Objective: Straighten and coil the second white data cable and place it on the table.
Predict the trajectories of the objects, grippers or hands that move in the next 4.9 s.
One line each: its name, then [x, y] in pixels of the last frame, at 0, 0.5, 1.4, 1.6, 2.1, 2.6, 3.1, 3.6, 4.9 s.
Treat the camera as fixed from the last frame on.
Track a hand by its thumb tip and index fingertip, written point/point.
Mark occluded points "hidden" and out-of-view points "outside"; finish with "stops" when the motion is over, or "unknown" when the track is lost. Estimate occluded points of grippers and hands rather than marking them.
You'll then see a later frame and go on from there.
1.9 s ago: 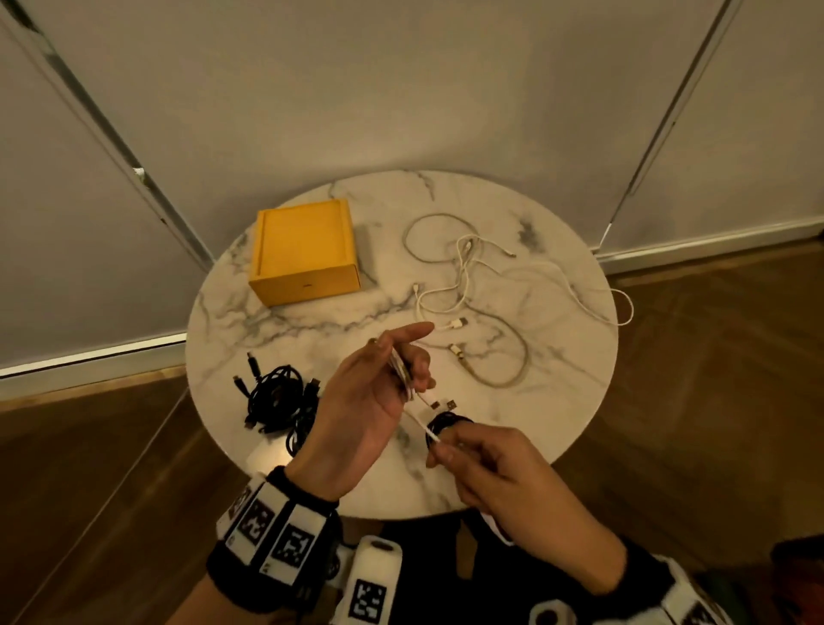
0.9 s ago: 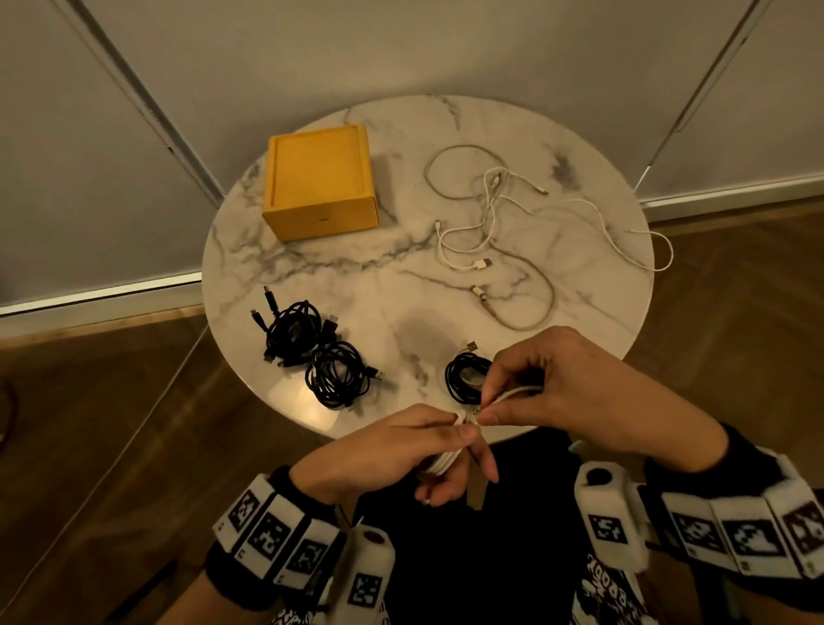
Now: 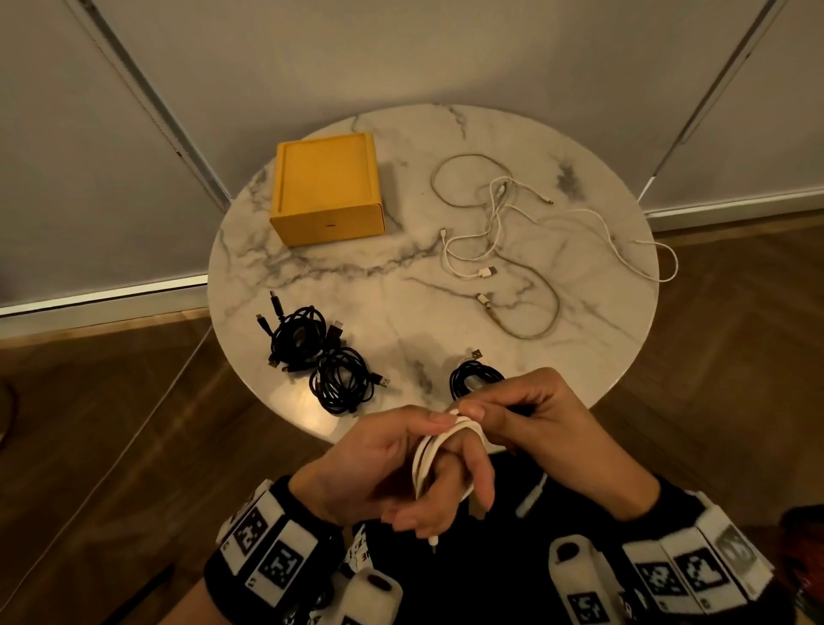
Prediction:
white data cable: [440, 445] [441, 413] [425, 408] [434, 425] [429, 428] [455, 464] [450, 465] [464, 450] [465, 439]
left hand: [467, 416]/[498, 489] [463, 379]/[498, 438] [422, 352]/[475, 359] [439, 373]/[480, 383] [435, 384]/[472, 389] [479, 412]/[496, 498] [472, 421]/[474, 469] [455, 439]/[472, 420] [467, 435]/[471, 419]
right hand: [465, 403]/[445, 405] [465, 407]/[443, 432] [462, 473]/[478, 481] [467, 491]/[481, 489] [452, 497]/[485, 504] [456, 467]/[472, 450] [456, 440]/[476, 428] [454, 431]/[481, 412] [469, 437]/[477, 420]

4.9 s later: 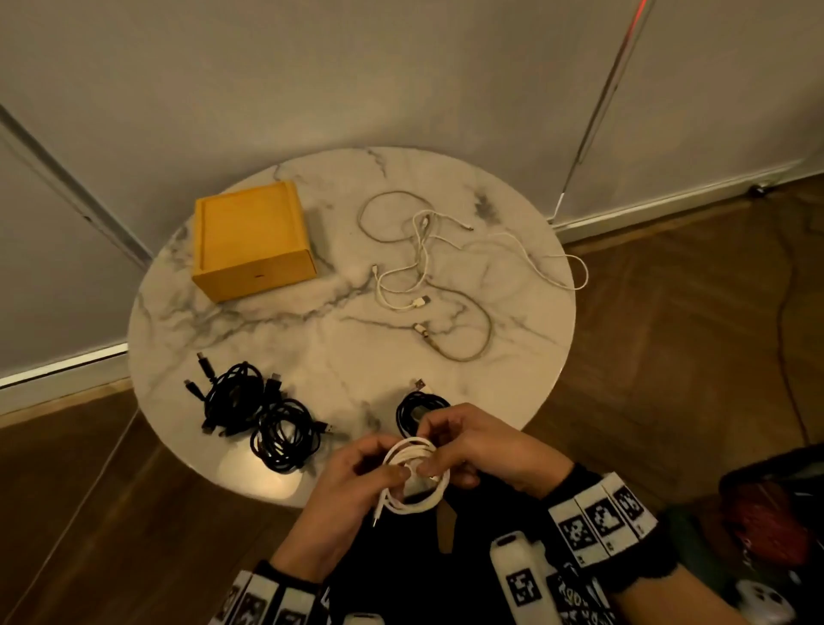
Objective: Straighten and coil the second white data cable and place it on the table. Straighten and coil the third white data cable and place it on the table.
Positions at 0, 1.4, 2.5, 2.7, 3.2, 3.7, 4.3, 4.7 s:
white data cable: [415, 474] [498, 396] [489, 395] stops
short white data cable: [418, 254] [418, 254] [416, 262] [412, 270] [418, 189] [401, 228] [322, 261] [353, 331]
left hand: [411, 472]/[415, 454] [491, 388]/[486, 351] [398, 307]/[387, 308] [407, 301]/[386, 305] [410, 173]/[423, 170] [366, 270]/[385, 231] [281, 174]/[329, 170] [345, 278]/[371, 274]
right hand: [413, 473]/[419, 454] [510, 393]/[519, 397] [508, 362]/[512, 380] [514, 357]/[519, 372] [492, 212]/[472, 223] [424, 207]/[412, 217] [369, 320]/[362, 362] [372, 340]/[384, 374]

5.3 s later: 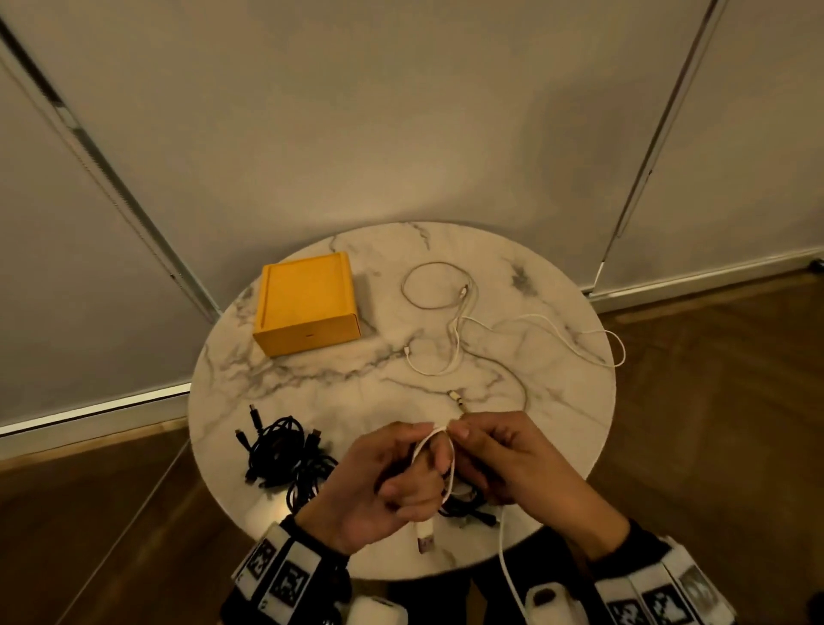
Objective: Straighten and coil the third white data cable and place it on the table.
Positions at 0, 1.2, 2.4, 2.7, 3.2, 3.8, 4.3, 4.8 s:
short white data cable: [436, 457] [422, 476] [436, 460] [436, 469] [425, 464] [449, 470] [445, 455] [457, 460]
left hand: [442, 421]/[459, 459] [430, 485]/[437, 512] [434, 430]/[444, 416] [439, 438]/[443, 438] [421, 444]/[419, 434] [429, 448]/[442, 431] [432, 423]/[447, 413] [444, 429]/[461, 427]
right hand: [454, 422]/[459, 470] [427, 479]/[415, 466] [453, 448]/[452, 454] [440, 459]/[463, 461] [430, 452]/[436, 455] [446, 454]/[445, 440] [457, 446]/[452, 429] [466, 464]/[471, 440]

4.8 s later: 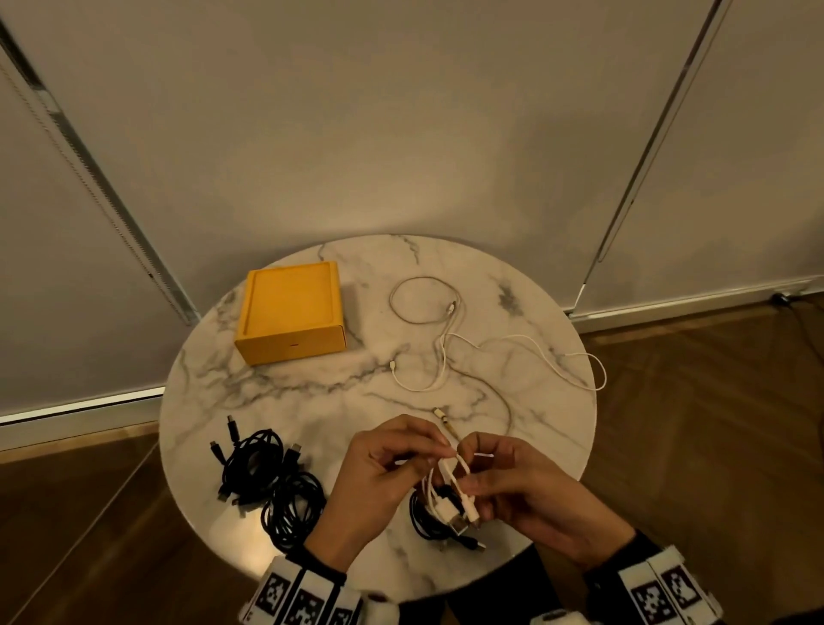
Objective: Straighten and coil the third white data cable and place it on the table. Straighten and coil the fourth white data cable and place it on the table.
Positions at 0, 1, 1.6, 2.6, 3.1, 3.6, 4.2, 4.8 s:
short white data cable: [448, 487] [462, 488] [482, 507] [529, 451] stops
long white data cable: [516, 336] [516, 336] [516, 336] [514, 338] [443, 330] [421, 226] [382, 188] [363, 186]
left hand: [434, 453]/[450, 451] [454, 461]/[470, 465] [484, 506]/[493, 474] [405, 400]/[410, 388] [369, 280]/[377, 292] [434, 137]/[438, 164] [370, 75]/[374, 64] outside
right hand: [455, 490]/[460, 464] [459, 475]/[465, 464] [491, 490]/[494, 492] [547, 458]/[537, 454] [529, 401]/[538, 410] [438, 182]/[431, 148] [377, 193]/[370, 212] [370, 191]/[359, 208]

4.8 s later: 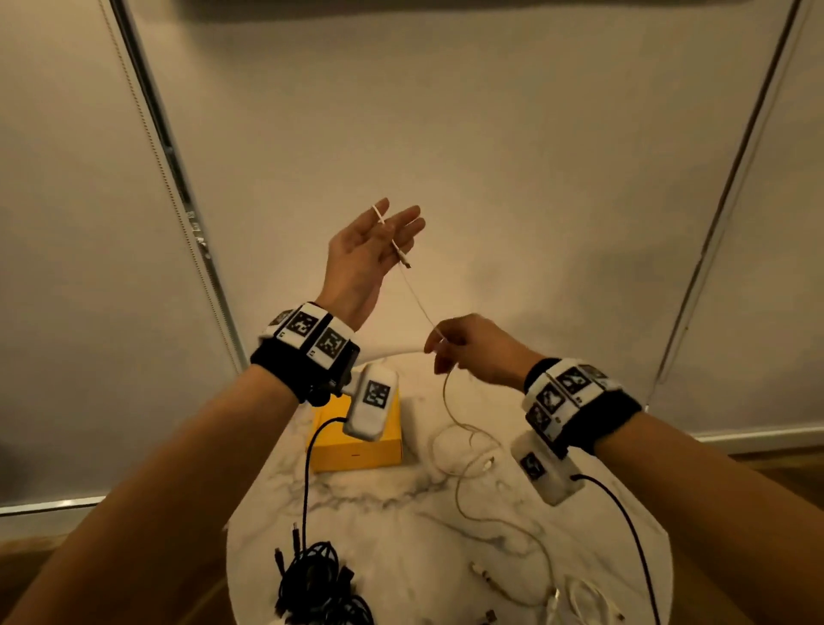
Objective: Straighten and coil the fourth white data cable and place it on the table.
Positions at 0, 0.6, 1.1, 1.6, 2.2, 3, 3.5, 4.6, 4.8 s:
long white data cable: [434, 329] [451, 323] [458, 395] [417, 366] [407, 442] [408, 368] [430, 380] [444, 565] [441, 567]
beige braided cable: [476, 519] [476, 519] [476, 519] [445, 525] [481, 476] [472, 501] stops
left hand: [391, 225]/[390, 207] [408, 303]/[414, 309] [423, 335]/[441, 355] [374, 319]/[388, 333] [366, 399]/[375, 417] [385, 368]/[396, 397] [420, 351]/[435, 325] [453, 573]/[469, 598] [433, 534]/[474, 547]
right hand: [441, 337]/[432, 350] [440, 320]/[429, 328] [446, 439]/[450, 437] [443, 488]/[463, 483] [477, 449]/[468, 460] [426, 358]/[425, 368] [442, 416]/[429, 415] [447, 564]/[457, 564] [455, 537]/[443, 546]

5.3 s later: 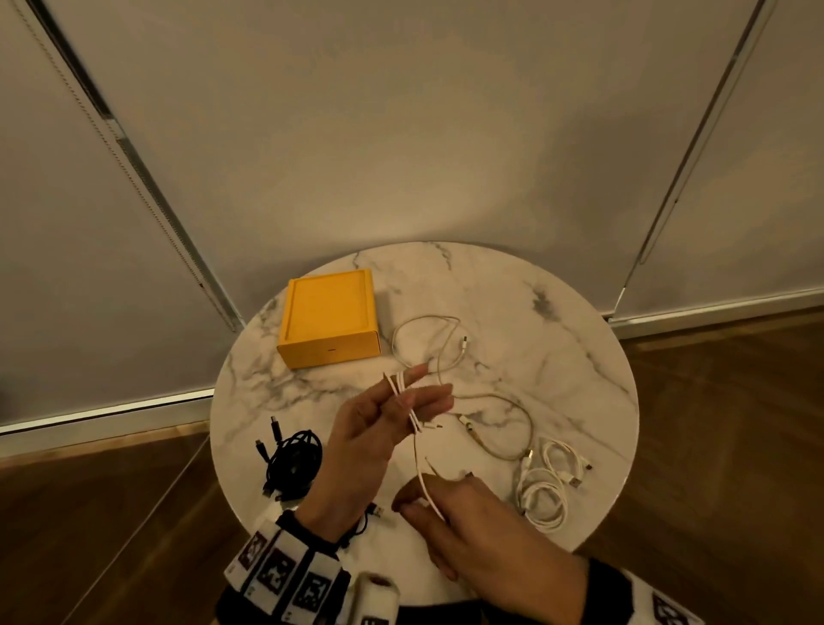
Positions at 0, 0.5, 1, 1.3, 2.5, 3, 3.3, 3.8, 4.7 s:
long white data cable: [409, 412] [440, 452] [447, 440] [457, 452] [463, 417] [486, 453] [517, 493] [532, 494] [544, 489]
left hand: [409, 392]/[422, 367] [441, 455]/[451, 476] [435, 410]/[443, 436] [446, 435]/[460, 439] [439, 413]/[452, 416] [468, 452]/[472, 441] [491, 488]/[497, 464] [513, 489]/[515, 488] [528, 463]/[543, 454]
right hand: [401, 501]/[394, 509] [449, 454]/[448, 443] [443, 403]/[447, 405] [446, 412]/[452, 417] [488, 417]/[468, 432] [500, 444]/[481, 473] [526, 480]/[509, 511] [546, 486]/[545, 493] [566, 473]/[557, 495]

